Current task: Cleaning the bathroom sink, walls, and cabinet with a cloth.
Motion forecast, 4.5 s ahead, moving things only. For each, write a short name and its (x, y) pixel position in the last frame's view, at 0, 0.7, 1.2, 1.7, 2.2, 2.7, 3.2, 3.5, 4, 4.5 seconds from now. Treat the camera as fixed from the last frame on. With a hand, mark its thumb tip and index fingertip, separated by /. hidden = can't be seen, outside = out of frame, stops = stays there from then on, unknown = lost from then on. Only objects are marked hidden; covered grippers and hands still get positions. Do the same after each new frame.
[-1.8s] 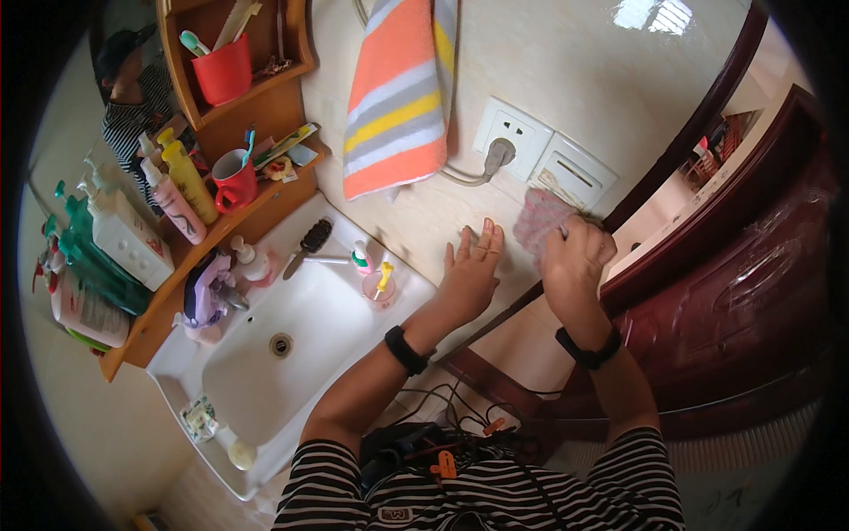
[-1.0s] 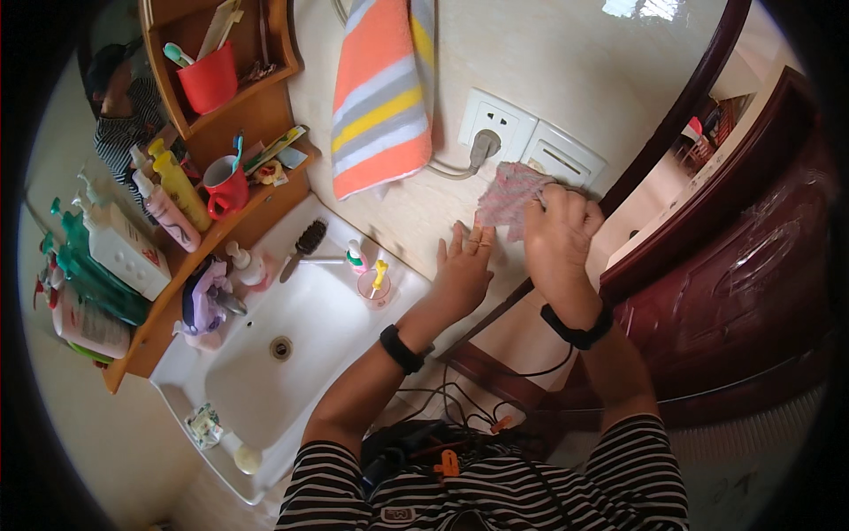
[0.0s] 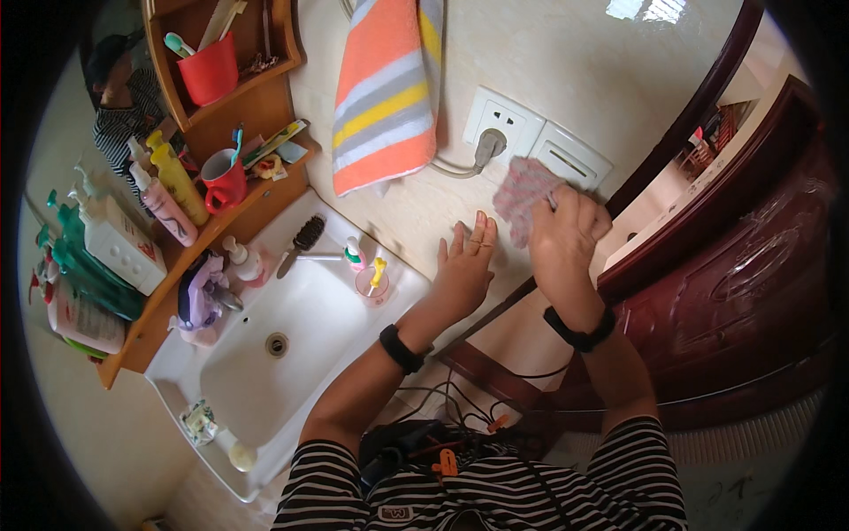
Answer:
pink and grey cleaning cloth: (528, 194) (580, 228) (546, 244) (421, 204) (426, 195) (406, 255) (459, 218) (454, 283) (539, 233) (596, 249)
right hand: (537, 216)/(538, 205) (580, 250)/(583, 243) (555, 260)/(555, 257) (443, 224)/(441, 209) (447, 207)/(444, 181) (426, 270)/(413, 250) (488, 232)/(479, 201) (476, 294)/(468, 271) (570, 252)/(569, 224) (620, 245)/(641, 211)

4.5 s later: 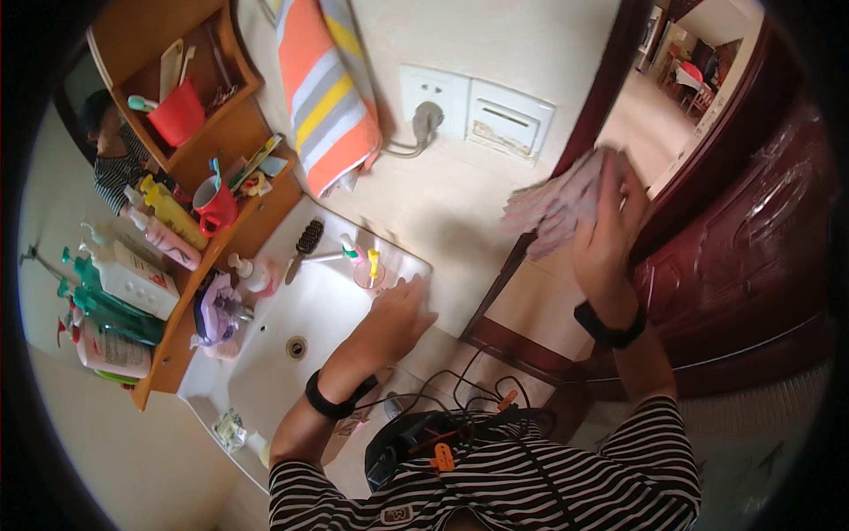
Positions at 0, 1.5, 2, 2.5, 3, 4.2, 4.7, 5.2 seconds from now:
pink and grey cleaning cloth: (564, 202) outside (549, 225) (574, 154) (546, 202) (553, 203) (540, 242) (491, 307)
left hand: (430, 313)/(424, 275) (542, 191)/(533, 178) (531, 186)/(531, 177) (517, 188)/(530, 178) (521, 185)/(522, 176) (527, 187)/(529, 179) stops
right hand: (591, 193)/(606, 151) (653, 1)/outside (558, 203)/(566, 180) (581, 139)/(592, 115) (548, 189)/(539, 187) (558, 208)/(565, 190) (539, 253)/(549, 229) (497, 302)/(496, 291)

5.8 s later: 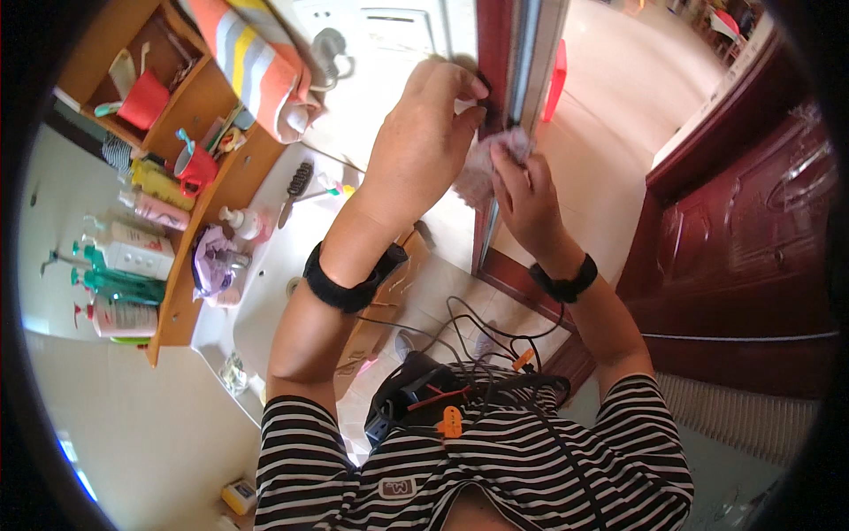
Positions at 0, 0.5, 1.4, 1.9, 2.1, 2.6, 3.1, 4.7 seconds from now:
pink and grey cleaning cloth: (488, 165) (436, 179) (420, 189) (432, 216) (444, 231) (422, 215) (441, 232) (461, 234)
left hand: (472, 110)/(473, 91) (355, 266)/(344, 255) (335, 321)/(325, 311) (323, 323)/(315, 313) (323, 322)/(314, 310) (318, 321)/(311, 310) (316, 315)/(308, 310) (308, 320)/(298, 310)
right hand: (501, 169)/(499, 139) (448, 181)/(435, 162) (436, 193)/(417, 170) (448, 221)/(430, 203) (451, 231)/(435, 216) (431, 213)/(422, 205) (451, 241)/(445, 230) (460, 230)/(458, 219)

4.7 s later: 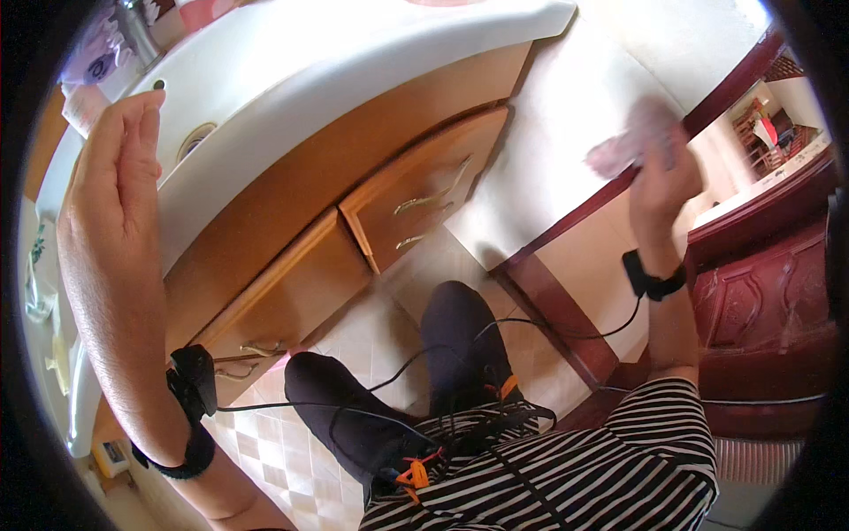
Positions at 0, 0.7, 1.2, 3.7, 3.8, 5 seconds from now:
pink and grey cleaning cloth: (634, 139) (646, 154) (478, 209) (519, 211) (569, 171) (483, 277)
left hand: (139, 129)/(145, 100) (150, 113)/(153, 93) (135, 120)/(137, 101) (131, 106)/(143, 113) (154, 102)/(166, 104) unknown
right hand: (640, 126)/(641, 106) (662, 163)/(668, 150) (482, 219)/(473, 194) (551, 222)/(550, 213) (601, 177)/(607, 182) (503, 277)/(498, 275)

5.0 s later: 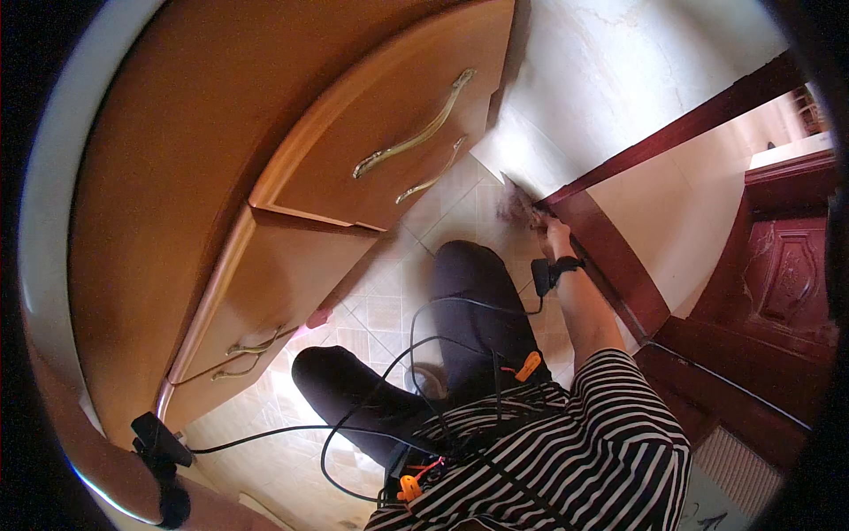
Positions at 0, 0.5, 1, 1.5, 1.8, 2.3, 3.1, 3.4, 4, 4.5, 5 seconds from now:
pink and grey cleaning cloth: (520, 210) (515, 208) (541, 197) (611, 142) (762, 75) (661, 125) (697, 116) (702, 109) hidden hidden hidden
right hand: (543, 209)/(538, 206) (527, 213)/(533, 215) (567, 202)/(564, 190) (667, 161)/(659, 145) (775, 98)/(777, 67) (609, 122)/(624, 89) (719, 91)/(704, 75) (729, 84)/(701, 65) unknown

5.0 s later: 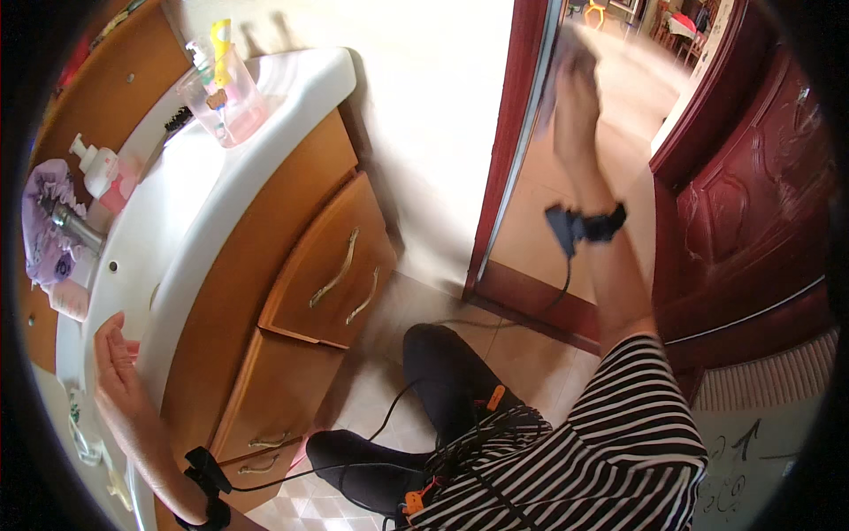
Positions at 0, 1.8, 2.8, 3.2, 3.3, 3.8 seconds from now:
pink and grey cleaning cloth: (564, 66) (468, 306) (347, 205) (287, 322) (320, 276) (353, 254)
left hand: (111, 329)/(118, 313) (88, 335)/(88, 332) (122, 317)/(126, 315) stops
right hand: (556, 62)/(559, 53) (480, 288)/(475, 288) (339, 219)/(333, 209) (294, 341)/(284, 339) (318, 287)/(309, 276) (345, 268)/(338, 266)

